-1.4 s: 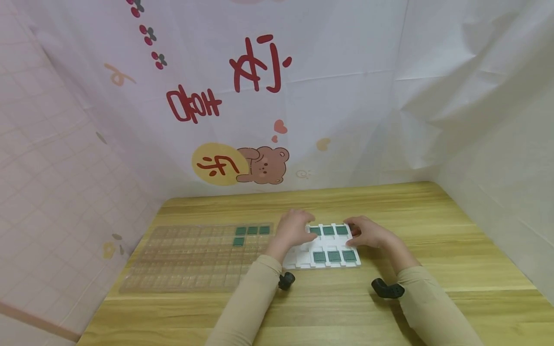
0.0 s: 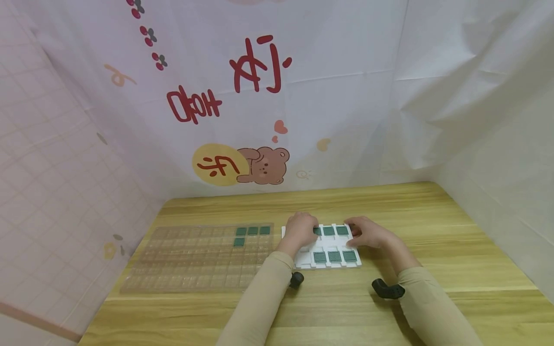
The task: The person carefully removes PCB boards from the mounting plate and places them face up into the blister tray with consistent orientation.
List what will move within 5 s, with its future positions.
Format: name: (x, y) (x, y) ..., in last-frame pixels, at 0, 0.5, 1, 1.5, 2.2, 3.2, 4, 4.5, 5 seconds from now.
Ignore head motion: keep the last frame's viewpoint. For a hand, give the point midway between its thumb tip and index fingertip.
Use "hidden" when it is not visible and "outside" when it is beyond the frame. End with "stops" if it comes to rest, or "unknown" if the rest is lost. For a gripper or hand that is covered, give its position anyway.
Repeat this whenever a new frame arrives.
small green square PCB: (317, 231) (317, 231) (317, 231) (317, 231) (317, 228) (311, 222) (290, 225) (279, 228) (266, 231)
left hand: (317, 233) (317, 233) (317, 233) (317, 233) (320, 229) (315, 223) (293, 226) (280, 229) (269, 233)

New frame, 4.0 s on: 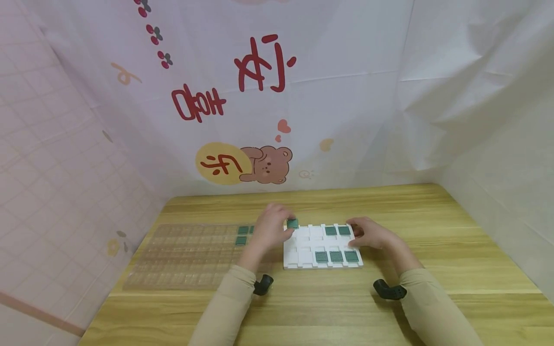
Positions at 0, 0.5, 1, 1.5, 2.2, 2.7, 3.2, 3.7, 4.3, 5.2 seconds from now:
small green square PCB: (293, 224) (281, 227) (268, 230) (258, 232) (254, 235) (254, 238) (254, 238) (255, 239) (255, 239) hidden
left hand: (295, 225) (282, 228) (271, 231) (260, 234) (255, 239) (254, 241) (254, 241) (255, 241) (255, 241) (266, 234)

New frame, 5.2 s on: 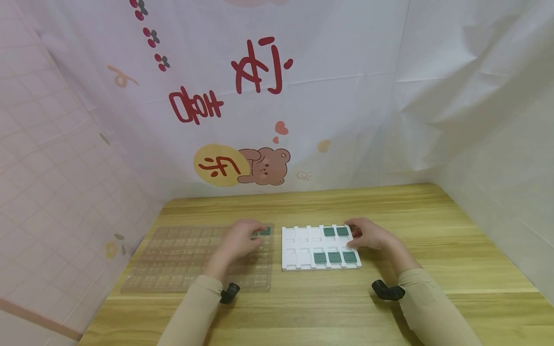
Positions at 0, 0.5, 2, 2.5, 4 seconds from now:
left hand: (264, 236) (277, 235) (323, 250) (325, 257) (321, 261)

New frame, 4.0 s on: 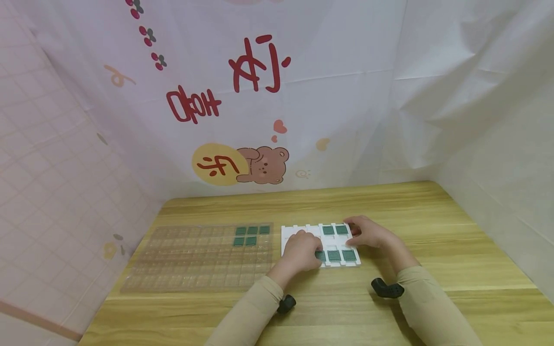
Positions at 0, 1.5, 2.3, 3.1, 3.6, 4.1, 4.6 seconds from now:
small green square PCB: (320, 256) (321, 254) (313, 245) (288, 234) (274, 231) (264, 232) (263, 235)
left hand: (320, 260) (322, 258) (315, 248) (291, 237) (277, 234) (267, 234) (265, 237)

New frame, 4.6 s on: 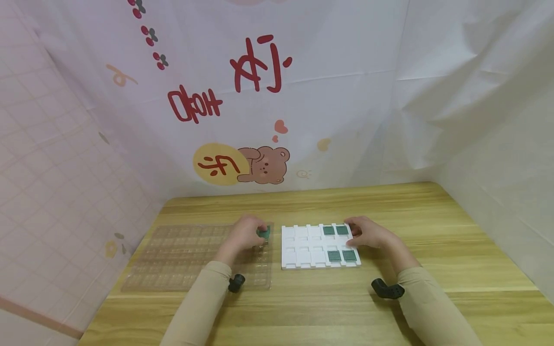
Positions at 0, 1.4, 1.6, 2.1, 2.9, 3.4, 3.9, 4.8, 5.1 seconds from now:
left hand: (265, 237) (265, 241) (265, 241) (265, 241) (270, 234) (277, 228) (286, 223) (320, 225) (327, 226)

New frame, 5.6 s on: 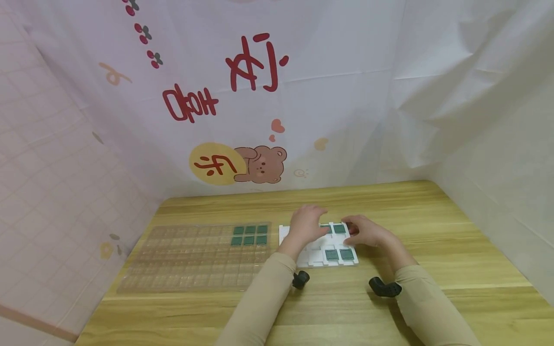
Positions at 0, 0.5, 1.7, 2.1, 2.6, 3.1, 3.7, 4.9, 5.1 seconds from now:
left hand: (330, 220) (330, 224) (330, 231) (330, 231) (330, 230) (330, 230) (332, 229) (326, 231) (321, 232)

